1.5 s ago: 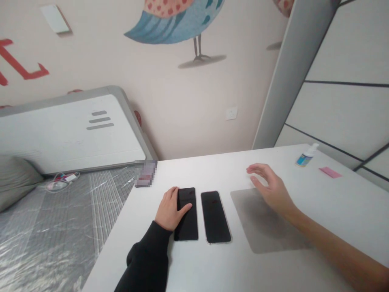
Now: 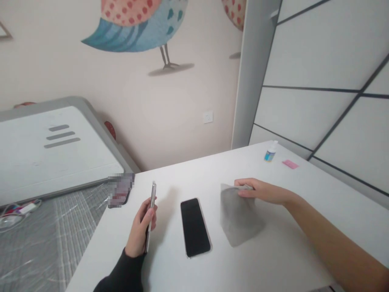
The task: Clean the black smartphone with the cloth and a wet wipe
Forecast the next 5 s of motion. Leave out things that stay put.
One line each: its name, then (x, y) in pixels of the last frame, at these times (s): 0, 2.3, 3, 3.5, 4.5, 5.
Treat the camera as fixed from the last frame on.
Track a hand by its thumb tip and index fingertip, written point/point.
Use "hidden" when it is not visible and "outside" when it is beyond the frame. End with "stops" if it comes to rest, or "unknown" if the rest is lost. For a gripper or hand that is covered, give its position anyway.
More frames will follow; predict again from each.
gray cleaning cloth: (239, 213) (191, 196) (184, 196) (180, 190) (182, 199) (185, 196)
smartphone with black screen and white back: (151, 216) (180, 195) (175, 201) (172, 204) (175, 195) (178, 198)
left hand: (156, 204)/(156, 198) (169, 192)/(191, 196) (168, 194)/(182, 184) (165, 192)/(182, 184) (167, 193)/(182, 189) unknown
right hand: (235, 192)/(238, 196) (189, 226)/(172, 216) (172, 202)/(172, 193) (176, 201)/(175, 183) (174, 213)/(167, 201) unknown

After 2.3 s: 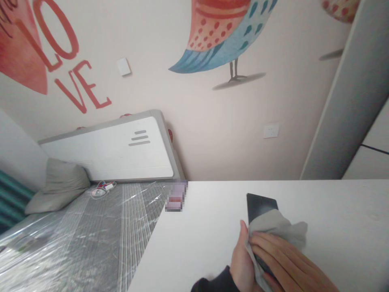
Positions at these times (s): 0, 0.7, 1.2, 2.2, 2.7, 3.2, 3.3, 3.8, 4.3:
gray cleaning cloth: (275, 233) (261, 228) (255, 217) (250, 229) (255, 227) (261, 224) (263, 236) (261, 250) (272, 247)
smartphone with black screen and white back: (265, 227) (257, 234) (256, 237) (249, 223) (256, 229) (263, 235) (266, 243) (272, 246) (271, 253)
left hand: (237, 214)/(272, 233) (235, 216)/(260, 210) (232, 213)/(265, 212) (234, 214)/(253, 215) unknown
right hand: (267, 275)/(248, 251) (243, 230)/(240, 217) (246, 230)/(244, 204) (238, 243)/(229, 223) unknown

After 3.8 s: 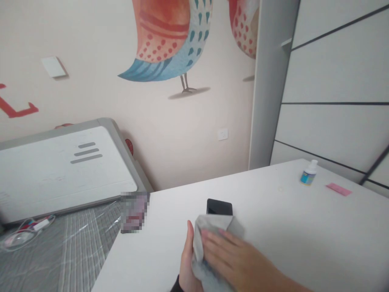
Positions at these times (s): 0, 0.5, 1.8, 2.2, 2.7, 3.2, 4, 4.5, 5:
gray cleaning cloth: (211, 246) (220, 240) (219, 249) (222, 231) (217, 248) (236, 220) (245, 218) (236, 208) (225, 225)
smartphone with black screen and white back: (218, 239) (215, 246) (219, 247) (223, 251) (220, 247) (226, 243) (235, 236) (244, 260) (226, 241)
left hand: (193, 220)/(220, 218) (195, 215)/(228, 218) (193, 221)/(225, 221) (198, 219)/(226, 220) (197, 224)/(218, 221) unknown
right hand: (210, 279)/(200, 244) outside/(201, 243) outside/(205, 237) outside/(211, 215) (220, 252)/(205, 227) (233, 233)/(231, 204) (235, 210)/(232, 215) (238, 208)/(230, 200) (226, 266)/(209, 226)

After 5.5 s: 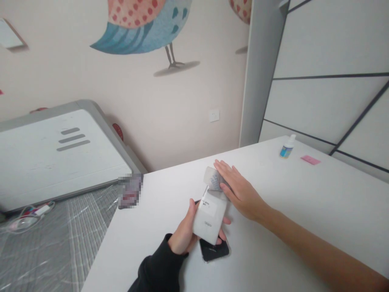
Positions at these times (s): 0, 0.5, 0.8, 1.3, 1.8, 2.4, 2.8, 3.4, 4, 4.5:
gray cleaning cloth: (214, 181) (216, 190) (216, 192) (215, 211) (206, 214) (200, 216) (216, 195) (214, 197) (217, 197) (212, 199)
smartphone with black screen and white back: (211, 211) (213, 215) (212, 215) (213, 217) (207, 204) (201, 202) (216, 211) (216, 216) (219, 220) (214, 213)
left hand: (193, 197)/(225, 215) (195, 198)/(229, 217) (193, 196)/(226, 209) (196, 198)/(227, 211) (196, 196)/(206, 190) (198, 197)/(202, 189) (218, 215)/(222, 198) (215, 215)/(220, 206) (222, 220)/(230, 210) (205, 206)/(217, 202)
right hand: (220, 184)/(212, 165) (214, 191)/(210, 174) (214, 201)/(208, 182) (211, 206)/(204, 176) (201, 222)/(192, 192) (200, 225)/(195, 192) (215, 192)/(222, 166) (207, 204)/(206, 174) (214, 193)/(218, 166) (222, 203)/(206, 184)

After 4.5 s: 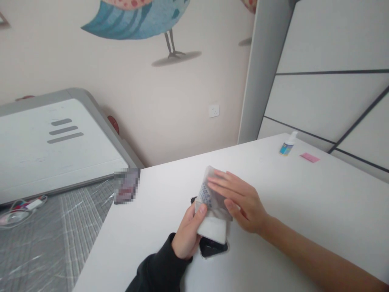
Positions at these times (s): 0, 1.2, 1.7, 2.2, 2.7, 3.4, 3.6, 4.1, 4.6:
gray cleaning cloth: (212, 195) (201, 205) (206, 188) (206, 194) (211, 204) (203, 208) (201, 219) (206, 198) (200, 210)
smartphone with black screen and white back: (213, 209) (201, 199) (202, 203) (205, 204) (195, 223) (204, 214) (201, 209) (215, 222) (196, 205)
left hand: (205, 203)/(216, 198) (179, 186)/(206, 187) (180, 187)/(207, 186) (190, 194)/(211, 192) (184, 189)/(208, 190) (186, 189)/(213, 189) (177, 188)/(208, 189) (189, 190)/(213, 182) (176, 187)/(198, 179)
right hand: (222, 200)/(206, 179) (210, 251)/(191, 208) (212, 220)/(204, 177) (207, 224)/(199, 182) (220, 203)/(213, 198) (206, 245)/(190, 205) outside/(181, 225) (205, 246)/(201, 183) (200, 258)/(195, 194)

